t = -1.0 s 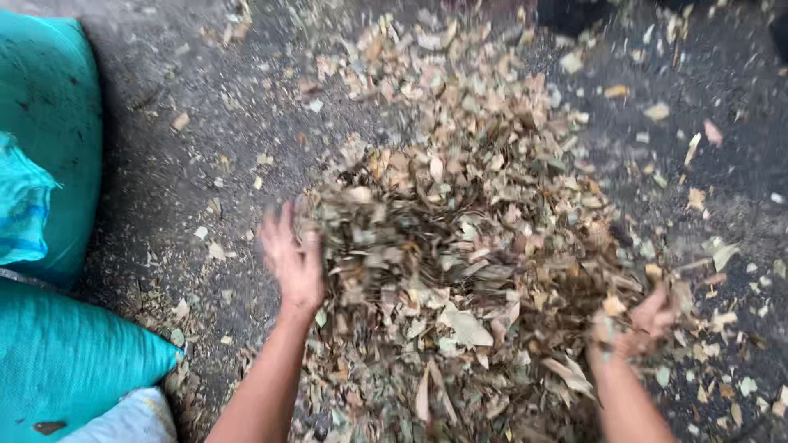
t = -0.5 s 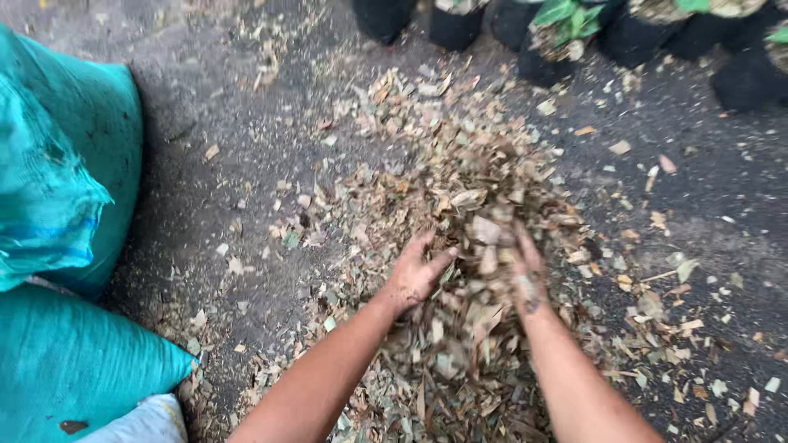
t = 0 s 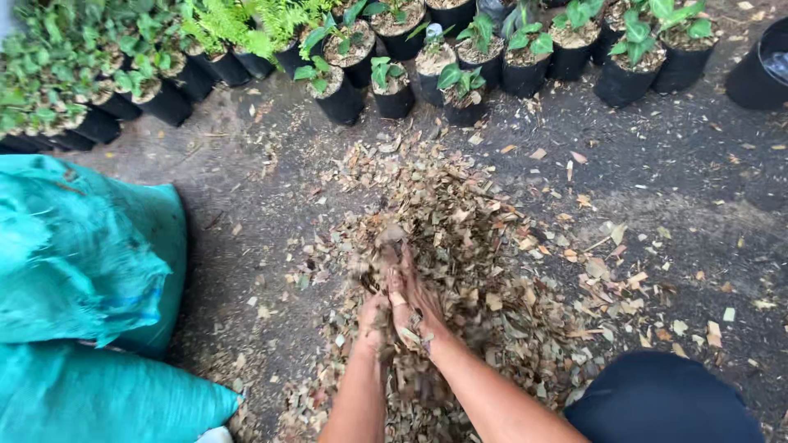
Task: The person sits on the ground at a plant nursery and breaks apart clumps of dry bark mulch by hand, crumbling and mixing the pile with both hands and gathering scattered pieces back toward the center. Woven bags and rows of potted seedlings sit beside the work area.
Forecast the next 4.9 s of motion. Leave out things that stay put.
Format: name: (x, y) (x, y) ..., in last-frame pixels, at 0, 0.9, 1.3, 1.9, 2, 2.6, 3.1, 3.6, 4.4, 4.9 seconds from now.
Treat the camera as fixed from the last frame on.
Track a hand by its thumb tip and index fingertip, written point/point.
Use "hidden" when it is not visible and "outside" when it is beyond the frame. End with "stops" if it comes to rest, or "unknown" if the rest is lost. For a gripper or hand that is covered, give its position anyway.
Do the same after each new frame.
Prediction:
pile of dry bark and leaf mulch: (431, 283) (436, 313) (430, 314) (433, 314) (429, 315) (434, 310) (433, 320) (432, 309) (433, 313) (439, 312)
left hand: (388, 281)/(396, 282) (408, 298)/(411, 293) (385, 278)/(386, 277) (404, 294)/(403, 283) (407, 301)/(403, 288) (430, 290)/(406, 276) (421, 297)/(425, 296) (394, 274)/(404, 267) (411, 279)/(419, 290) (414, 303)/(403, 282)
right hand: (391, 273)/(401, 243) (417, 266)/(409, 260) (409, 279)/(412, 262) (424, 277)/(426, 255) (419, 278)/(422, 258) (459, 243)/(459, 243) (423, 263)/(424, 246) (413, 296)/(425, 267) (418, 275)/(431, 234) (481, 286)/(477, 268)

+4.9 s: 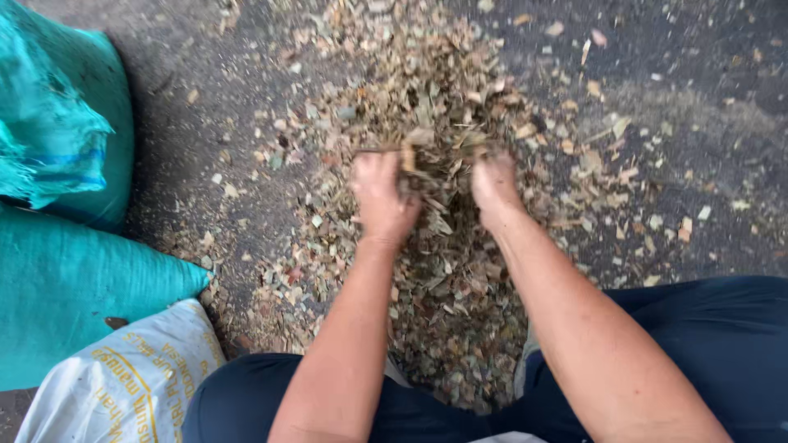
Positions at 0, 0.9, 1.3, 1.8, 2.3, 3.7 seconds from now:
left hand: (403, 179)/(393, 153) (401, 178)/(389, 174) (410, 170)/(386, 159) (420, 164)/(424, 162) (387, 160)/(401, 161) (421, 154)/(423, 171)
right hand: (476, 165)/(473, 147) (462, 183)/(477, 181) (470, 151)/(457, 145) (440, 153)/(436, 144) (427, 169)/(439, 150) (437, 173)/(432, 182)

